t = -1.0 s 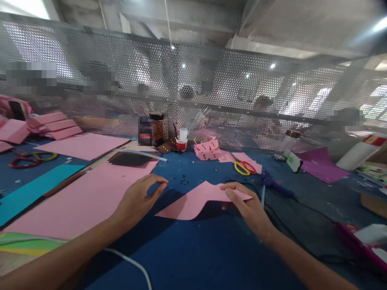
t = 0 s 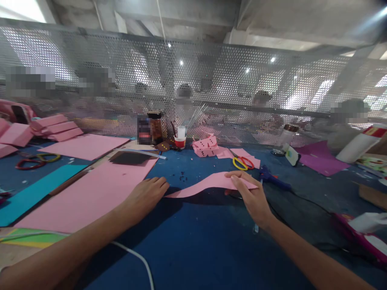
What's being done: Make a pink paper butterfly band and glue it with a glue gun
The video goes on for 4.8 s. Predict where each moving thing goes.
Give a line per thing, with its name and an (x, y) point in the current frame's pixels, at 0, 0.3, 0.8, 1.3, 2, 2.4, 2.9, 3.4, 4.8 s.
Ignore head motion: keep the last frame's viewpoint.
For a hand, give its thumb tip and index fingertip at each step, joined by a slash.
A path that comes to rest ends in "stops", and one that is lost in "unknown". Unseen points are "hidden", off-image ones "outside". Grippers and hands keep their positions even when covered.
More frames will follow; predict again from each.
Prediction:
left hand: (160, 191)/(164, 194) (162, 189)/(165, 193) (162, 187)/(163, 192) (159, 190)/(163, 195) (171, 172)/(172, 176) (179, 170)/(178, 172) (165, 186)/(166, 192) stops

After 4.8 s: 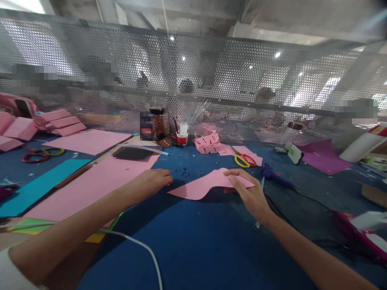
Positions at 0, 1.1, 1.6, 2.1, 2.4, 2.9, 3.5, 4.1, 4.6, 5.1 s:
pink triangular paper piece: (209, 181) (209, 180) (210, 184) (211, 182) (217, 179) (205, 179) (197, 192) (197, 198) stops
left hand: (167, 181)/(167, 188) (162, 179)/(162, 182) unknown
right hand: (231, 176)/(225, 175) (232, 176)/(226, 175) (232, 177)/(226, 177) (232, 177)/(226, 177) (233, 177)/(227, 176) (233, 175)/(227, 180) (212, 210)/(211, 206) (210, 217)/(214, 215) (211, 214)/(214, 213) (212, 211)/(214, 213)

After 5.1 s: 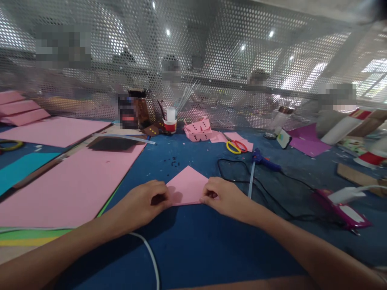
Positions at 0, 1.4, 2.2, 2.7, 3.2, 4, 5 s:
left hand: (171, 200)/(165, 205) (172, 203)/(172, 206) (182, 201)/(176, 205) (181, 200)/(175, 205) (183, 200)/(175, 206) (184, 200)/(175, 205) (181, 208)/(198, 207)
right hand: (204, 199)/(206, 200) (204, 201)/(207, 200) (203, 200)/(207, 199) (192, 204)/(198, 203) (195, 206)/(199, 203) (202, 205)/(203, 203) (208, 203)/(206, 203)

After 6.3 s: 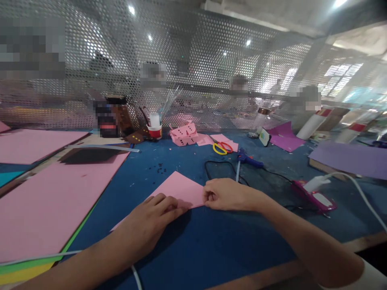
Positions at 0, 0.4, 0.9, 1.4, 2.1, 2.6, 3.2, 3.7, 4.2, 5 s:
left hand: (165, 218)/(191, 209) (165, 216)/(191, 208) (162, 218)/(193, 209) (161, 219)/(193, 208) (160, 218)/(193, 208) (157, 218)/(192, 208) (158, 217)/(192, 208) (158, 216)/(192, 207) (160, 220)/(191, 210) (156, 220)/(191, 211)
right hand: (212, 203)/(208, 205) (215, 202)/(211, 203) (213, 200)/(211, 202) (214, 200)/(214, 199) (218, 198)/(218, 198) (223, 198)/(222, 198) (227, 197)/(225, 198) (228, 189)/(225, 193) (196, 205)/(198, 205) (200, 204)/(202, 204)

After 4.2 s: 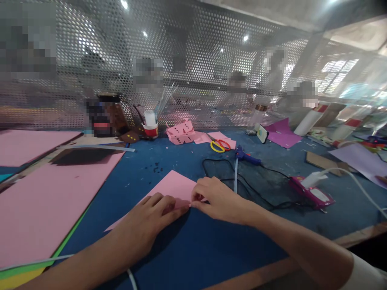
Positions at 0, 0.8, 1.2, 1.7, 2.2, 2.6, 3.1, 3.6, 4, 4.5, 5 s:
left hand: (157, 220)/(188, 210) (153, 221)/(188, 210) (155, 220)/(189, 210) (154, 220)/(189, 208) (156, 219)/(190, 208) (156, 219)/(190, 208) (156, 218)/(190, 208) (157, 218)/(191, 207) (154, 219)/(191, 207) (158, 216)/(189, 208) (164, 211)/(163, 215)
right hand: (193, 204)/(196, 204) (197, 203)/(199, 203) (204, 200)/(204, 201) (213, 197)/(212, 198) (212, 199)/(211, 201) (213, 197)/(213, 200) (215, 197)/(216, 200) (221, 194)/(223, 197) (225, 194)/(224, 196) (207, 193)/(203, 190) (183, 210)/(184, 206)

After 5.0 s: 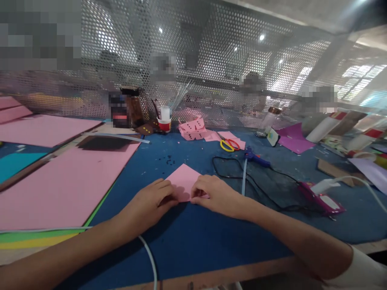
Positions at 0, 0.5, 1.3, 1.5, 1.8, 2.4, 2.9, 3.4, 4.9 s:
left hand: (176, 199)/(175, 203) (170, 202)/(169, 203) (154, 204)/(151, 206) (151, 205)/(149, 206) (150, 204)/(146, 206) (145, 205)/(144, 207) (144, 205)/(143, 207) (165, 205)/(160, 205) (161, 203)/(159, 202)

